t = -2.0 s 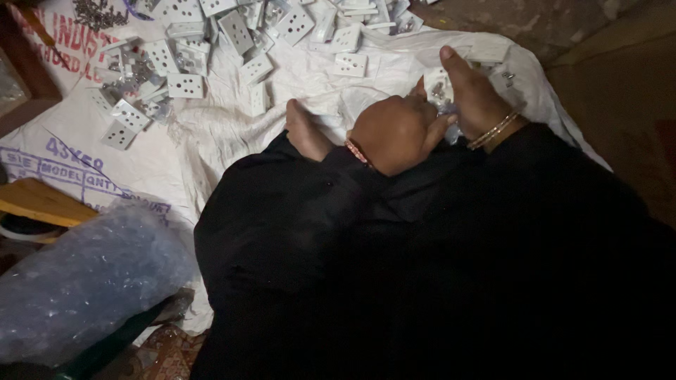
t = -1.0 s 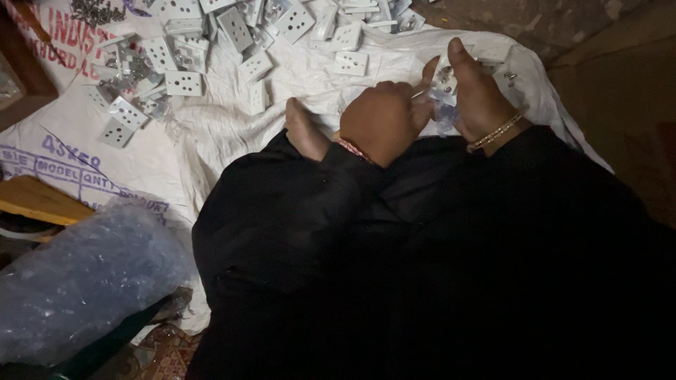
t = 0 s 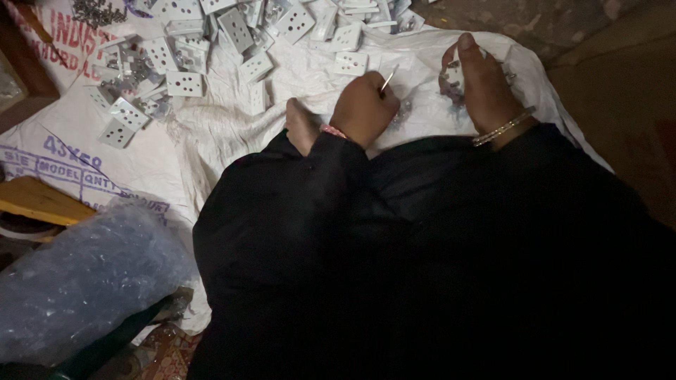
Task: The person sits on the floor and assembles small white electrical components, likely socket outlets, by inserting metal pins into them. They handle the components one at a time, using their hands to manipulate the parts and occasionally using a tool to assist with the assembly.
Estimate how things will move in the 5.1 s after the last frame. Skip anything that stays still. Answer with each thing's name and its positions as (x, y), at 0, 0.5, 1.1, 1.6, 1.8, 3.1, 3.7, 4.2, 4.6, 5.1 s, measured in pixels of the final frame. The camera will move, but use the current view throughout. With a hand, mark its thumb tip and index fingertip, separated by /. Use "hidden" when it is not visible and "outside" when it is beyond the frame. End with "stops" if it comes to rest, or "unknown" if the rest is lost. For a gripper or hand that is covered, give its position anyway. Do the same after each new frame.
white socket outlet: (454, 76) (431, 93) (421, 96) (431, 100) (422, 102) (420, 113) (432, 87) (423, 91) (421, 93) (427, 109)
small screwdriver: (387, 81) (385, 88) (394, 71) (400, 90) (402, 78) (406, 80) (398, 72) (399, 72) (396, 69) (402, 75)
bunch of clear plastic covers: (457, 103) (452, 137) (444, 138) hidden hidden hidden hidden hidden (448, 140) (454, 144)
left hand: (392, 96)/(385, 100) (419, 90)/(417, 65) (413, 79)/(400, 89) (430, 91)/(420, 88) (422, 83)/(409, 95) (428, 89)/(415, 102) (422, 81)/(409, 94) (400, 87)/(399, 89) (396, 85)/(402, 85) (418, 95)/(416, 99)
right hand: (471, 36)/(445, 69) (410, 116)/(421, 77) (410, 122)/(416, 100) (415, 120)/(419, 96) (407, 130)/(412, 102) (411, 137)/(425, 112) (417, 105)/(440, 88) (411, 109)/(434, 92) (410, 120)/(415, 90) (422, 133)/(416, 105)

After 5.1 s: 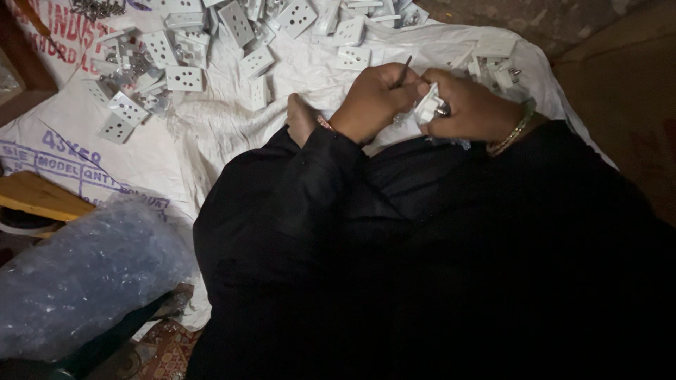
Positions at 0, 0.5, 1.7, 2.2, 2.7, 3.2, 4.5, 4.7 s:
white socket outlet: (430, 106) (427, 92) (424, 89) (454, 49) (435, 83) (417, 66) hidden hidden
small screwdriver: (405, 71) (408, 67) (398, 61) hidden hidden hidden hidden (455, 117)
bunch of clear plastic covers: (456, 141) hidden hidden (454, 94) (452, 129) (466, 100) (475, 87) (465, 99)
left hand: (420, 91)/(419, 95) (417, 74)/(408, 80) (404, 76)/(406, 73) (417, 83)/(417, 77) (435, 85)/(438, 60) (402, 64)/(399, 67) (442, 100)/(431, 34) (465, 124)/(470, 55)
right hand: (424, 130)/(418, 101) (416, 120)/(426, 99) (416, 119)/(420, 81) (453, 57)/(437, 58) (425, 108)/(428, 70) (443, 72)/(440, 76) (471, 42)/(462, 57) (467, 58)/(451, 40)

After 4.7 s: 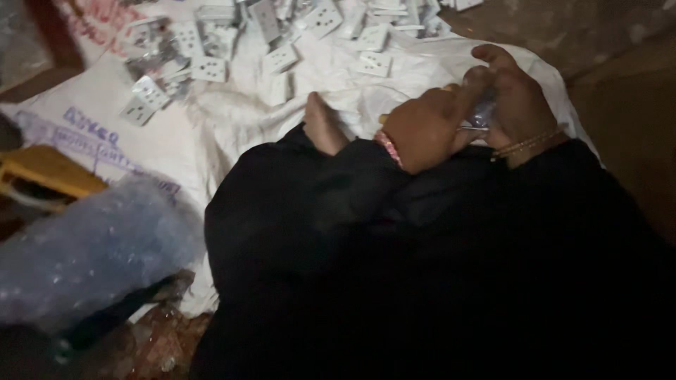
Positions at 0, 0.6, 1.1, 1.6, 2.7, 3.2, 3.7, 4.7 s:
bunch of clear plastic covers: (481, 111) (440, 163) (393, 189) outside hidden hidden hidden hidden
large clear bag of plastic covers: (100, 251) (100, 251) (100, 251) (100, 251) (115, 214) (107, 223) (99, 242) (104, 252)
left hand: (479, 135)/(490, 68) (435, 183)/(441, 136) (389, 200)/(387, 187) outside (135, 203)/(138, 201) (98, 220)/(97, 219) (83, 257)/(41, 259) outside
right hand: (486, 71)/(471, 53) (460, 124)/(439, 92) (444, 175)/(383, 146) (393, 179)/(379, 164) (391, 177)/(384, 166) (387, 178)/(383, 166) (387, 178)/(383, 164) (379, 187)/(374, 171)

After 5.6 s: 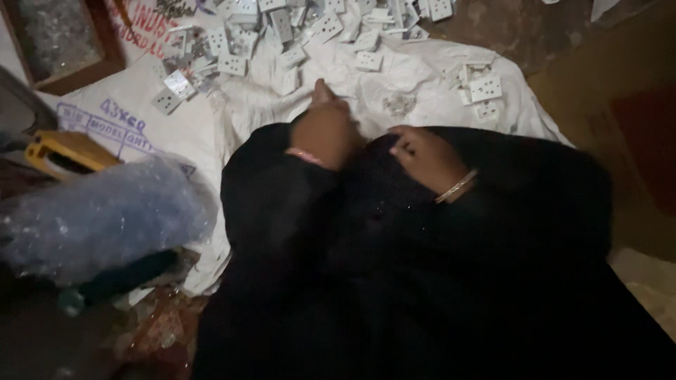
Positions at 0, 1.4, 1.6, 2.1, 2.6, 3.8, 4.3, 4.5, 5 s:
small screwdriver: hidden (381, 93) (390, 89) (414, 77) (421, 87) hidden (425, 105) (421, 89) (421, 92)
white socket outlet: hidden (408, 67) (425, 102) (445, 83) (442, 102) (442, 93) (440, 92) (433, 103) (435, 109)
left hand: (348, 127)/(342, 115) (392, 101)/(380, 90) (416, 113)/(414, 88) (408, 85)/(405, 83) (445, 118)/(414, 92) (442, 106)/(427, 132) (442, 107)/(418, 123) (444, 116)/(413, 96) (443, 121)/(423, 127)
right hand: (392, 153)/(391, 135) (417, 66)/(412, 62) (435, 100)/(425, 90) (445, 74)/(442, 65) (441, 80)/(443, 85) (459, 66)/(441, 84) (442, 65)/(431, 84) (435, 73)/(428, 93) (429, 84)/(427, 103)

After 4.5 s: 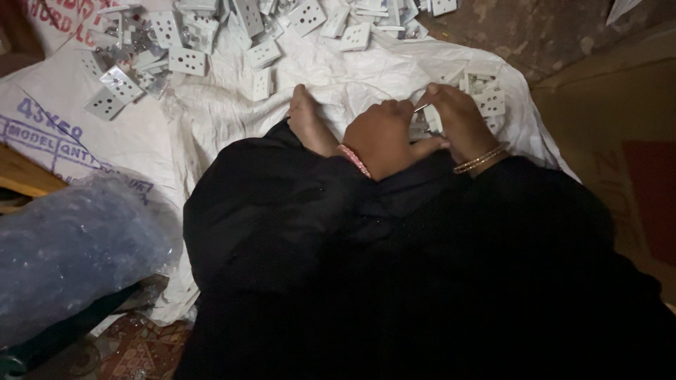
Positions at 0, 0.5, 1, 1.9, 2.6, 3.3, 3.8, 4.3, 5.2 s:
small screwdriver: (418, 109) (418, 112) (417, 116) hidden (423, 117) hidden hidden hidden (392, 91)
white socket outlet: (430, 120) (430, 124) (430, 118) (436, 110) (435, 118) (429, 103) (422, 115) (418, 152) (490, 84)
small clear plastic cover: hidden hidden hidden (434, 138) (436, 157) (404, 107) (402, 101) (396, 109) (421, 109)
left hand: (444, 146)/(408, 113) (440, 146)/(417, 146) (432, 118)/(416, 123) (442, 150)/(429, 151) (427, 127)/(424, 113) (421, 118)/(409, 106) (396, 103)/(404, 88) (383, 104)/(393, 94) (405, 105)/(409, 93)
right hand: (434, 87)/(423, 107) (426, 96)/(422, 115) (431, 96)/(419, 114) (453, 73)/(430, 87) (441, 78)/(425, 94) (432, 86)/(423, 90) (415, 112)/(413, 102) (418, 152)/(402, 112) (414, 124)/(406, 85)

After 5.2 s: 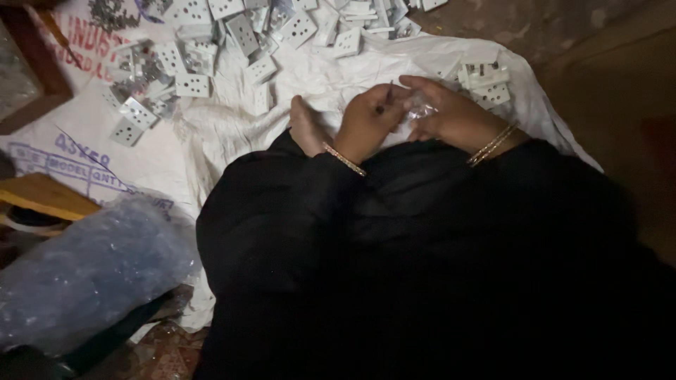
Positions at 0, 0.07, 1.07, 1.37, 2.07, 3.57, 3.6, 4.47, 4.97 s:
small screwdriver: (389, 92) (374, 89) (368, 88) (366, 88) (399, 89) hidden hidden (411, 103) hidden
white socket outlet: (346, 43) (346, 43) (363, 41) (392, 106) (424, 95) (433, 97) (432, 96) (431, 106) (428, 116)
left hand: (403, 104)/(406, 91) (391, 95)/(394, 84) (361, 52)/(360, 38) (396, 109)/(391, 93) (426, 125)/(392, 108) (436, 119)/(414, 128) (436, 118)/(415, 129) (432, 139)/(400, 114) (448, 142)/(411, 142)
right hand: (412, 123)/(402, 84) (423, 115)/(408, 83) (426, 85)/(413, 74) (398, 113)/(384, 106) (430, 80)/(420, 75) (444, 69)/(425, 85) (444, 68)/(426, 84) (432, 74)/(426, 96) (421, 86)/(428, 111)

